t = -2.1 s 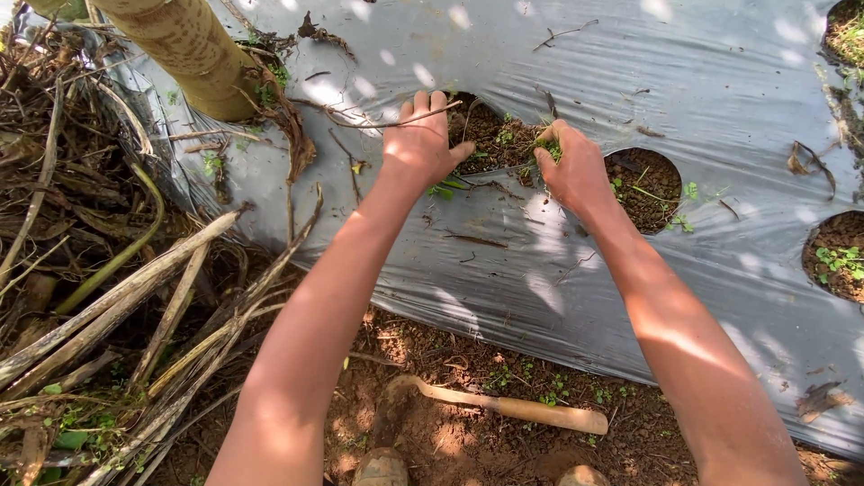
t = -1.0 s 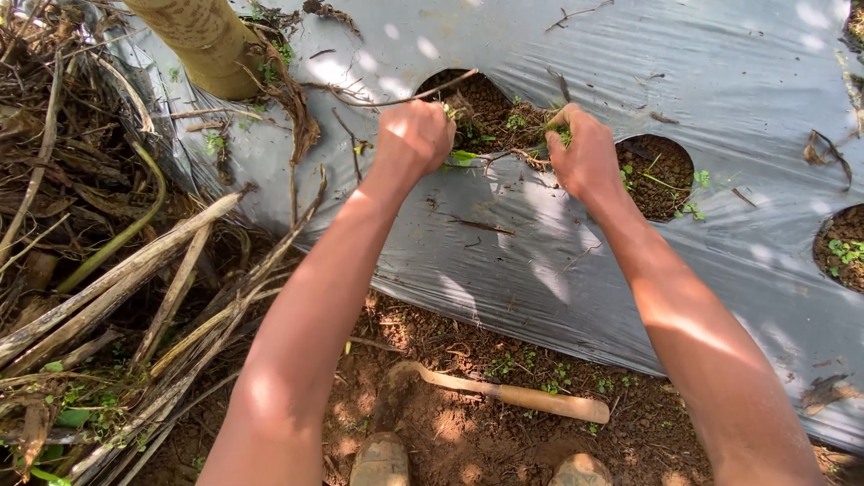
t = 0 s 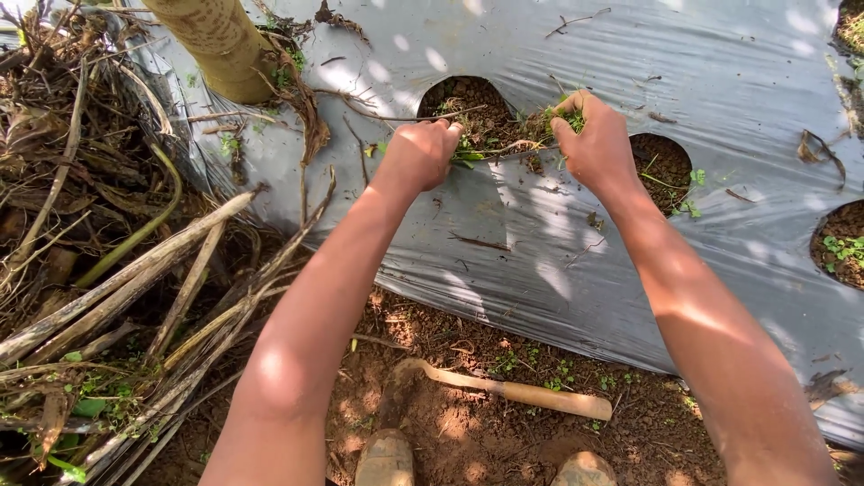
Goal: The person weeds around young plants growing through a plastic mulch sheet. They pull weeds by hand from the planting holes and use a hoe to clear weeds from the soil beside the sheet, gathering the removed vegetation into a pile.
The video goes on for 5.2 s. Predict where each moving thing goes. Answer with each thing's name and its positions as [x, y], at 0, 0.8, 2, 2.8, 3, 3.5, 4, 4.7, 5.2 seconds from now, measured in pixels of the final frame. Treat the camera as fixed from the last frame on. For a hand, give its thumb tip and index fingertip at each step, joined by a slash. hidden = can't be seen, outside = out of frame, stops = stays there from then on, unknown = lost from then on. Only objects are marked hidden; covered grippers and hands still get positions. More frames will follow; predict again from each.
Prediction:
broad-leaved weed clump with roots: [506, 135] [481, 129] [438, 154] [90, 244] [105, 258] stops
dried brown leaf: [311, 124] [311, 124] [311, 124] [311, 124] [311, 124] [311, 124] [364, 157] [274, 149] [274, 149]
left hand: [434, 149]/[446, 148] [404, 148]/[418, 120] [412, 168]/[432, 131] [62, 267]/[63, 235] [120, 265]/[98, 203] [334, 172]/[256, 99] [305, 191]/[315, 180] [251, 202]/[244, 180] [475, 201]/[476, 191]
right hand: [555, 120]/[558, 125] [529, 102]/[531, 104] [444, 139]/[445, 125] [472, 173]/[466, 172] [458, 177]/[461, 179] [452, 198]/[456, 200] [462, 209]/[463, 199] [499, 191]/[498, 182] [597, 174]/[593, 169]

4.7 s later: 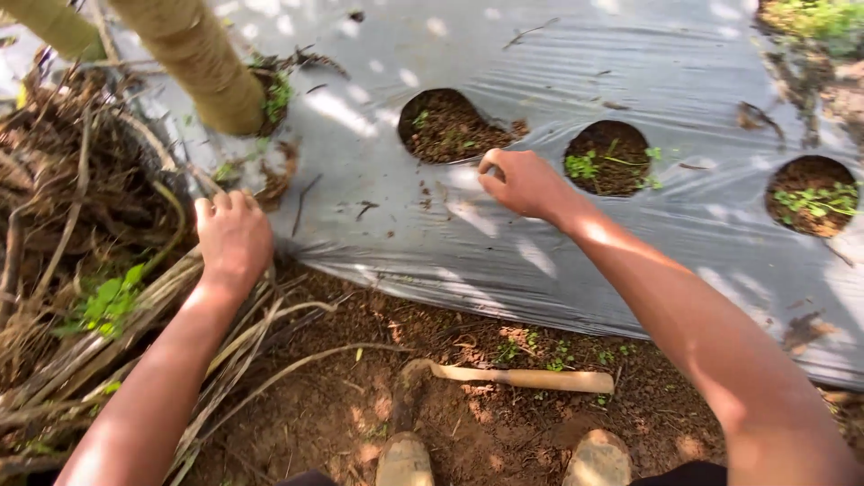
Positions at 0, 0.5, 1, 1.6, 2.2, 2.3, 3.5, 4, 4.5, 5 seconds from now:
small green weed bunch: [582, 166] [582, 166] [582, 166] [574, 157] [605, 139] [598, 143] [636, 164] [630, 154] [583, 159] [593, 154]
left hand: [256, 223]/[248, 204] [462, 198]/[462, 189] [508, 211]/[491, 208] stops
right hand: [483, 183]/[481, 176] [567, 157]/[564, 154] [583, 168]/[607, 138] [595, 157]/[590, 166] [594, 150]/[606, 139] [590, 156]/[604, 135] [626, 183]/[633, 161] [637, 164]/[635, 163] [590, 171]/[586, 153] [598, 153]/[591, 153]

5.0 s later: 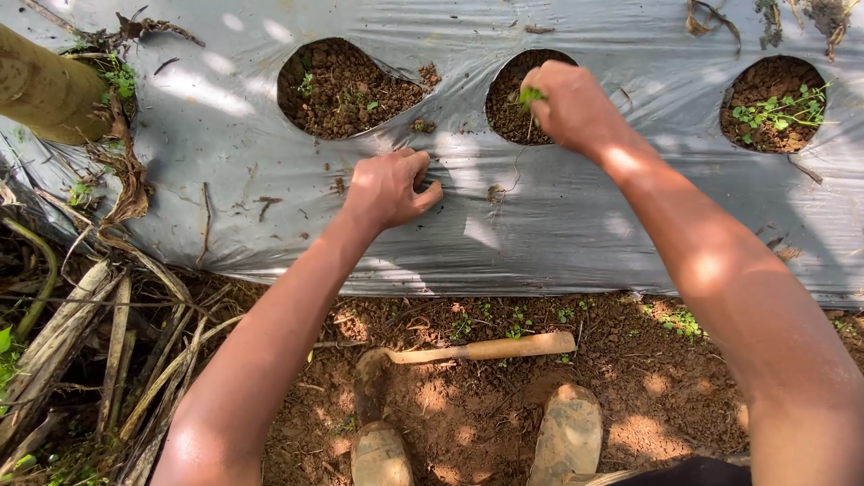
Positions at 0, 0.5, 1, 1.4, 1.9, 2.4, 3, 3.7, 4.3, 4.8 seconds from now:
small green weed bunch: [529, 96] [533, 111] [533, 149] [547, 120] [509, 57] [291, 125] [30, 271] [30, 271] hidden hidden
left hand: [442, 184]/[413, 186] [439, 188]/[413, 186] [434, 194]/[413, 188] [436, 191]/[413, 184] [429, 199]/[421, 179] [387, 210]/[380, 207] [275, 176]/[256, 131] [113, 194]/[40, 171] [389, 231]/[397, 185] [489, 195]/[491, 159]
right hand: [531, 98]/[523, 99] [528, 118]/[523, 112] [532, 162]/[528, 143] [541, 128]/[540, 118] [495, 77]/[513, 80] [252, 167]/[259, 158] [199, 206]/[165, 178] [472, 196]/[464, 186] [664, 153]/[676, 157] [745, 120]/[768, 99]

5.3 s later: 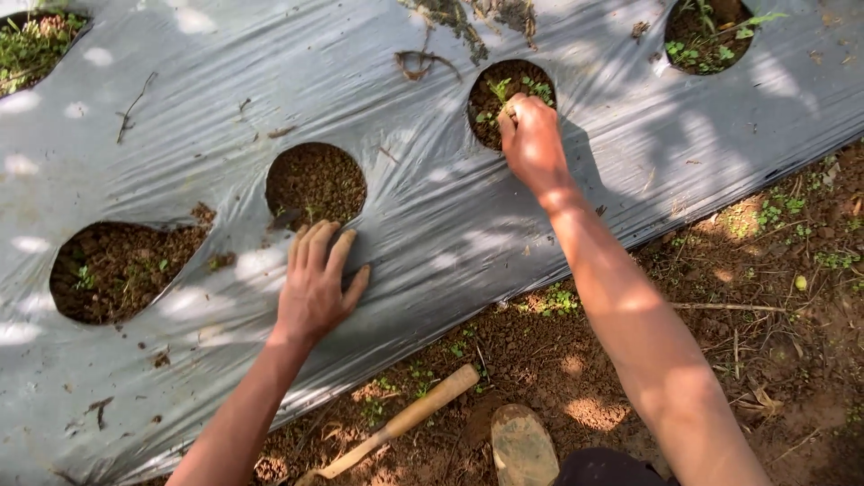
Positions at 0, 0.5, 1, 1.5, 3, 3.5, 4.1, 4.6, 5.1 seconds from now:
thin-stemmed green weed bunch: [516, 94] [531, 68] [539, 96] [533, 89] [540, 85] [519, 94] [513, 84] [550, 71] [450, 86]
left hand: [366, 265]/[350, 233] [368, 265]/[351, 233] [368, 265]/[352, 234] [369, 263]/[352, 232] [368, 262]/[352, 232] [369, 261]/[352, 232] [367, 261]/[351, 231] [367, 262]/[350, 232] [360, 289]/[344, 250]
right hand: [502, 110]/[511, 130] [528, 67]/[526, 78] [539, 110]/[549, 78] [544, 91]/[536, 94] [538, 83]/[542, 78] [522, 104]/[519, 83] [519, 90]/[520, 86] [534, 65]/[536, 64] [425, 105]/[430, 108]

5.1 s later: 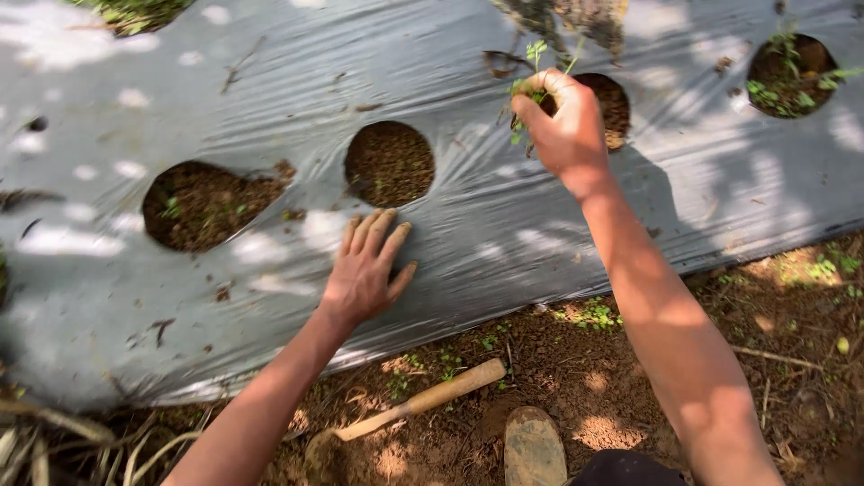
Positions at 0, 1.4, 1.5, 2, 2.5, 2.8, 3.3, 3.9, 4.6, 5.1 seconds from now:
thin-stemmed green weed bunch: [532, 89] outside stops
small green weed tuft: hidden [9, 245] [9, 245] [9, 245] [16, 229] [7, 246] outside outside outside outside
left hand: [414, 264]/[406, 225] [225, 342]/[219, 312] [188, 333]/[180, 317] [44, 266]/outside [22, 256]/[30, 248] [5, 283]/[16, 267] outside [18, 312]/[14, 308] outside [153, 411]/[128, 374]
right hand: [516, 99]/[519, 103] [98, 357]/[70, 333] [183, 319]/[166, 291] [247, 328]/[226, 282] [254, 327]/[226, 282] [255, 327]/[228, 282] [247, 329]/[217, 287] [254, 326]/[227, 282] stops

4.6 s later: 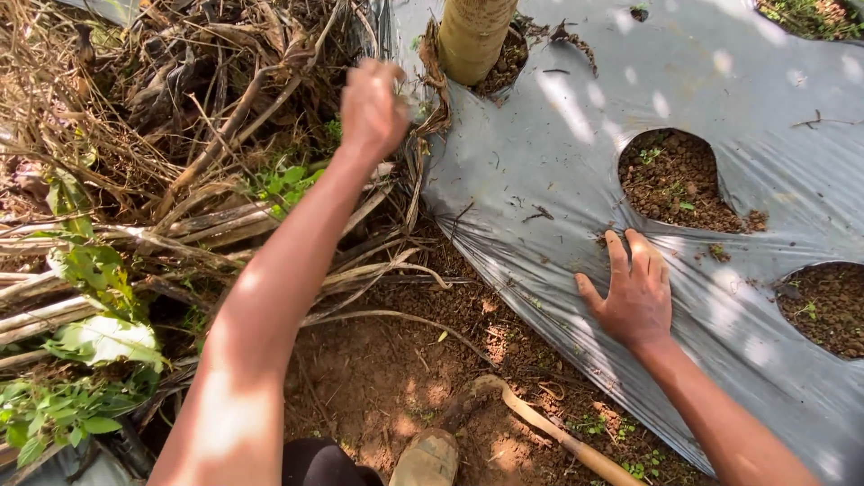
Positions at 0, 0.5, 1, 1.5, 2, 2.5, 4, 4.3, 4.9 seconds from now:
small green weed tuft: [401, 89] [352, 66] [352, 66] hidden hidden hidden hidden hidden hidden
left hand: [386, 103]/[399, 76] [485, 256]/[511, 223] [498, 294]/[507, 280] [667, 306]/[691, 295] [786, 120]/[791, 87] [749, 56]/outside [747, 52]/outside stops
right hand: [581, 277]/[611, 235] [581, 277]/[613, 233] [579, 276]/[609, 231] [767, 270]/[791, 244] outside outside outside outside outside

